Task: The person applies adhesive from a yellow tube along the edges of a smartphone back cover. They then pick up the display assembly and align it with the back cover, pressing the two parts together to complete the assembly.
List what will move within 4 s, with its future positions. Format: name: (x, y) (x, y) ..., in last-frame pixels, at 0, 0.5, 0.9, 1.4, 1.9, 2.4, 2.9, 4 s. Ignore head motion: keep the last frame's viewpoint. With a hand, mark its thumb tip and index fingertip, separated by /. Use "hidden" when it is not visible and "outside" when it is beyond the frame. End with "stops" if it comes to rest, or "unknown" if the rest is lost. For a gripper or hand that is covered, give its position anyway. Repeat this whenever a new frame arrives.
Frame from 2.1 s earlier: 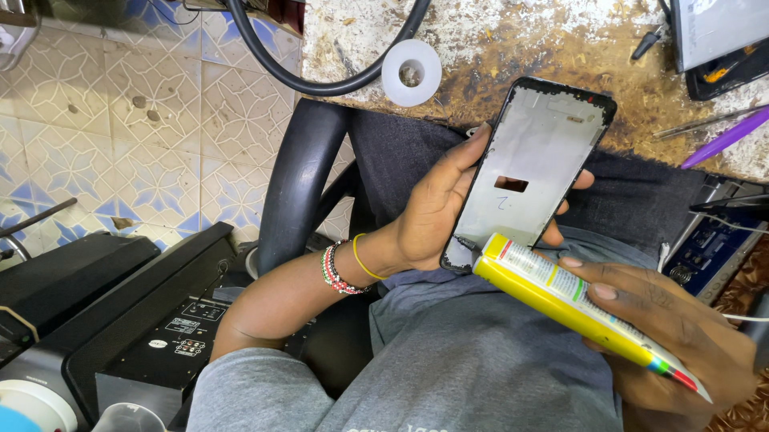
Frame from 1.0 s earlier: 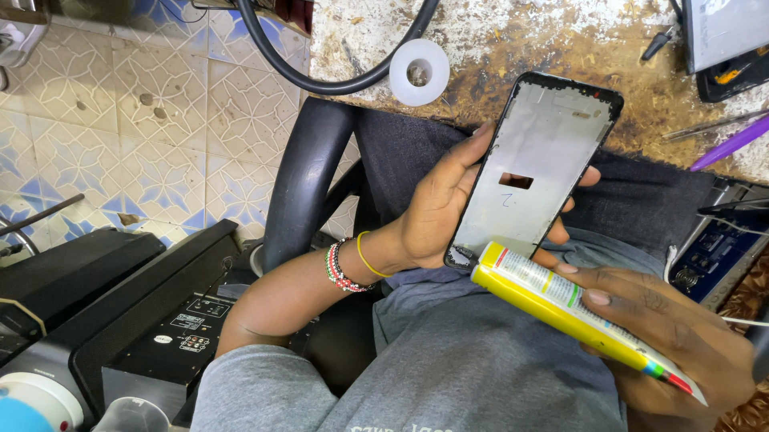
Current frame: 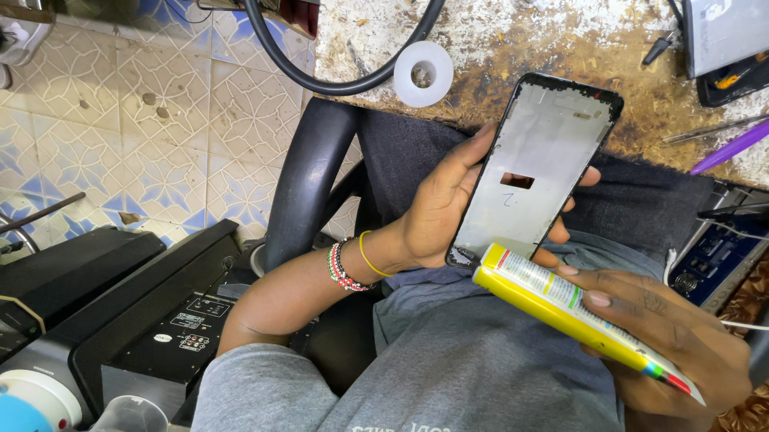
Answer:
right hand: (593, 368)/(596, 305) (602, 370)/(591, 305) (597, 366)/(590, 303) (590, 363)/(583, 307) (597, 358)/(586, 305) (591, 365)/(587, 306) (599, 368)/(587, 307) (585, 350)/(580, 304)

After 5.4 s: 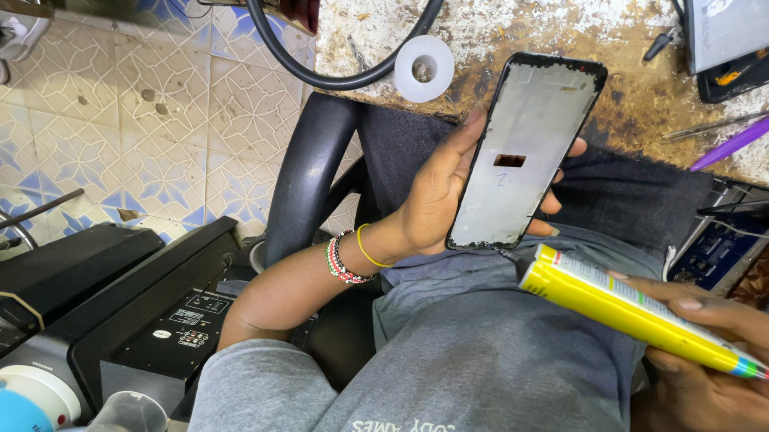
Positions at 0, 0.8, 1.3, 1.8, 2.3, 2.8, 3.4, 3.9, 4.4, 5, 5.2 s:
phone back cover frame with silver plate: (525, 152) (527, 153) (529, 152) (533, 157) (536, 170) (522, 180) (494, 126) (496, 132) (499, 136) stops
yellow adhesive tube: (643, 316) (595, 307) (590, 304) (610, 305) (719, 215) (607, 177) (593, 112) (594, 122) stops
small black tube cap: (657, 46) (657, 46) (657, 46) (657, 46) (657, 46) (657, 46) (679, 59) (705, 75) (705, 100) stops
left hand: (482, 119)/(577, 152) (474, 123)/(573, 149) (477, 123)/(572, 147) (485, 124)/(579, 147) (492, 124)/(599, 167) (477, 123)/(597, 167) (441, 85)/(563, 96) (442, 86)/(563, 101) (448, 87)/(573, 106) stops
right hand: (666, 344)/(686, 311) (604, 336)/(616, 307) (598, 334)/(613, 305) (630, 331)/(642, 295) outside/(693, 240) (567, 215)/(568, 192) (641, 78)/(654, 43) (716, 96)/(722, 77) (712, 122)/(720, 99) (720, 122)/(721, 98) (719, 126)/(720, 101)

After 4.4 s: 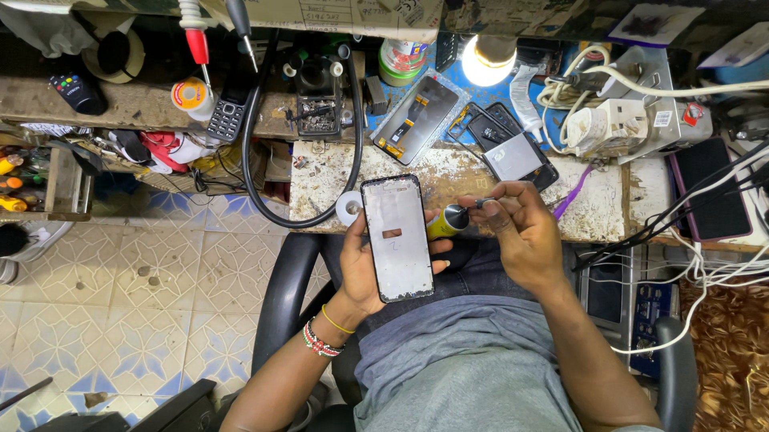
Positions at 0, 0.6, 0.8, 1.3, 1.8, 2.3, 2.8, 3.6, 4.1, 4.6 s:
phone back cover frame with silver plate: (396, 238) (397, 238) (398, 238) (399, 239) (401, 240) (406, 240) (427, 255) (438, 267) (419, 250) (418, 249)
yellow adhesive tube: (445, 223) (445, 223) (444, 224) (444, 228) (441, 234) (447, 255) (460, 259) (474, 278) (616, 236) (594, 192)
small black tube cap: (482, 203) (482, 204) (481, 205) (468, 218) hidden hidden hidden hidden (651, 287) (553, 211)
left hand: (361, 217)/(432, 216) (361, 216)/(432, 217) (363, 217)/(432, 218) (368, 216)/(431, 219) (372, 217)/(430, 223) (380, 216)/(442, 225) (408, 232)/(460, 245) (419, 242)/(475, 261) (390, 229)/(455, 240) (389, 228)/(454, 237)
right hand: (487, 211)/(490, 201) (489, 210)/(489, 201) (489, 212)/(489, 202) (485, 220)/(469, 209) (457, 224)/(474, 232) (461, 246)/(464, 240) (467, 249)/(487, 262) (474, 274)/(495, 285) (665, 296)/(643, 302) (586, 278)/(571, 277)

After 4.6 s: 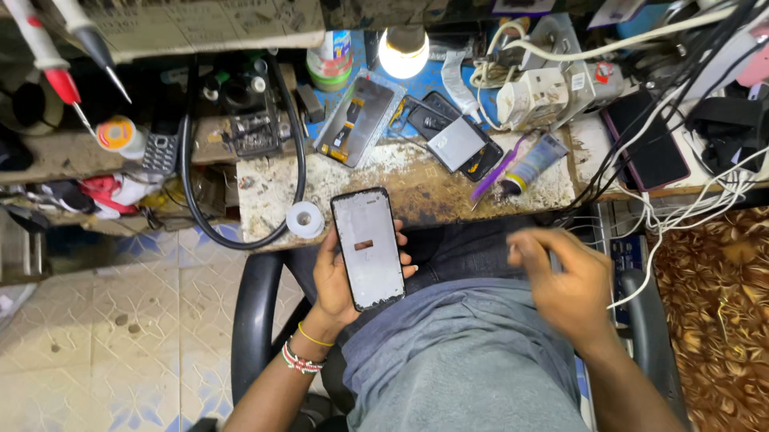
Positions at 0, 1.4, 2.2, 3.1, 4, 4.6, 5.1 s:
phone back cover frame with silver plate: (368, 248) (399, 245) (355, 255) (365, 267) (372, 276) (374, 285) (364, 272)
phone display assembly with orange flex cable: (358, 120) (358, 120) (358, 120) (350, 131) (410, 165) (429, 224) (406, 219)
left hand: (334, 232)/(401, 230) (286, 217)/(367, 208) (276, 229)/(346, 193) (325, 231)/(381, 217) (331, 240)/(394, 222) (328, 259)/(398, 231) (338, 263)/(382, 222)
right hand: (521, 247)/(511, 248) (489, 204)/(422, 239) (447, 235)/(371, 270) (371, 130)/(341, 130) (392, 219)/(414, 126) (407, 267)/(446, 200) (421, 268)/(446, 192)

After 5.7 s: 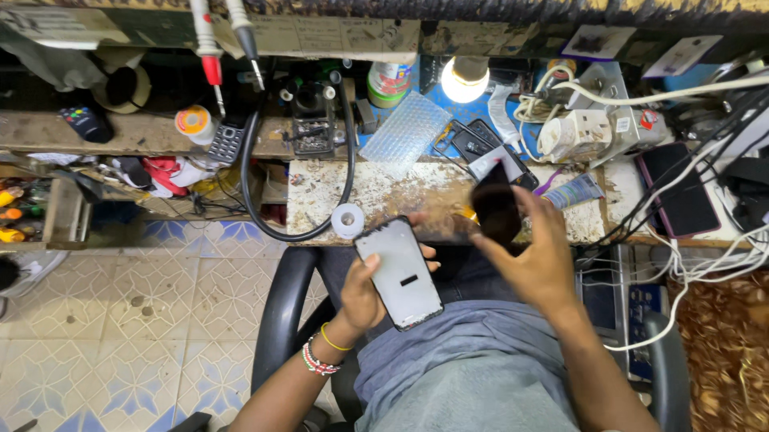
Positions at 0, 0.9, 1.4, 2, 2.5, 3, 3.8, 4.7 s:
phone back cover frame with silver plate: (399, 274) (404, 270) (395, 266) (375, 257) (376, 257) (377, 256) (376, 258) (383, 256)
phone display assembly with orange flex cable: (496, 209) (617, 268) (565, 286) (498, 292) (491, 284) (481, 277) (481, 279) (464, 269)
left hand: (376, 266)/(416, 228) (361, 237)/(423, 224) (356, 237)/(413, 222) (337, 248)/(375, 216) (337, 246)/(374, 214) (350, 261)/(373, 215) (328, 242)/(379, 207) (358, 265)/(373, 214)
right hand: (478, 248)/(517, 194) (564, 331)/(580, 241) (541, 338)/(552, 247) (482, 332)/(499, 267) (480, 329)/(496, 265) (471, 329)/(483, 261) (467, 342)/(487, 265) (454, 325)/(469, 257)

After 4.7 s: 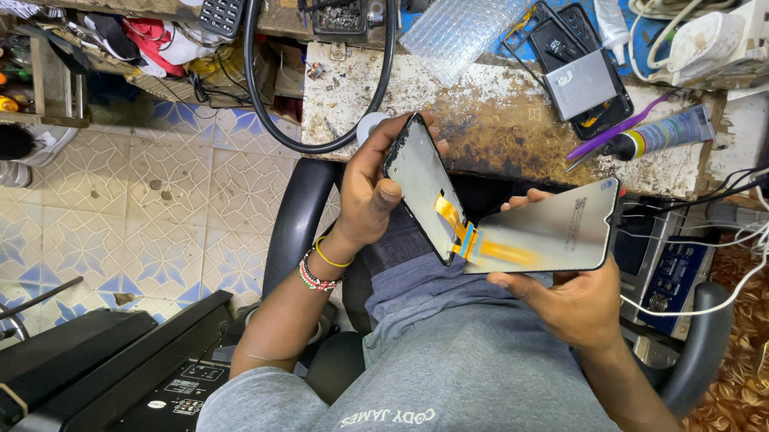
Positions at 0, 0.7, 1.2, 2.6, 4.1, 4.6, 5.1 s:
phone back cover frame with silver plate: (424, 188) (428, 188) (428, 188) (441, 189) (399, 168) stops
phone display assembly with orange flex cable: (543, 233) (536, 225) (517, 207) (514, 183) (440, 169) (435, 169) (433, 169)
left hand: (392, 200)/(417, 127) (398, 203)/(417, 129) (404, 205)/(419, 129) (427, 200)/(424, 131) (375, 164)/(400, 120) (374, 165)/(398, 114) (373, 166)/(401, 113)
right hand: (499, 285)/(534, 202) (493, 282)/(530, 200) (484, 266)/(507, 195) (497, 251)/(502, 178) (431, 237)/(456, 176) (424, 235)/(459, 191) (423, 236)/(456, 171)

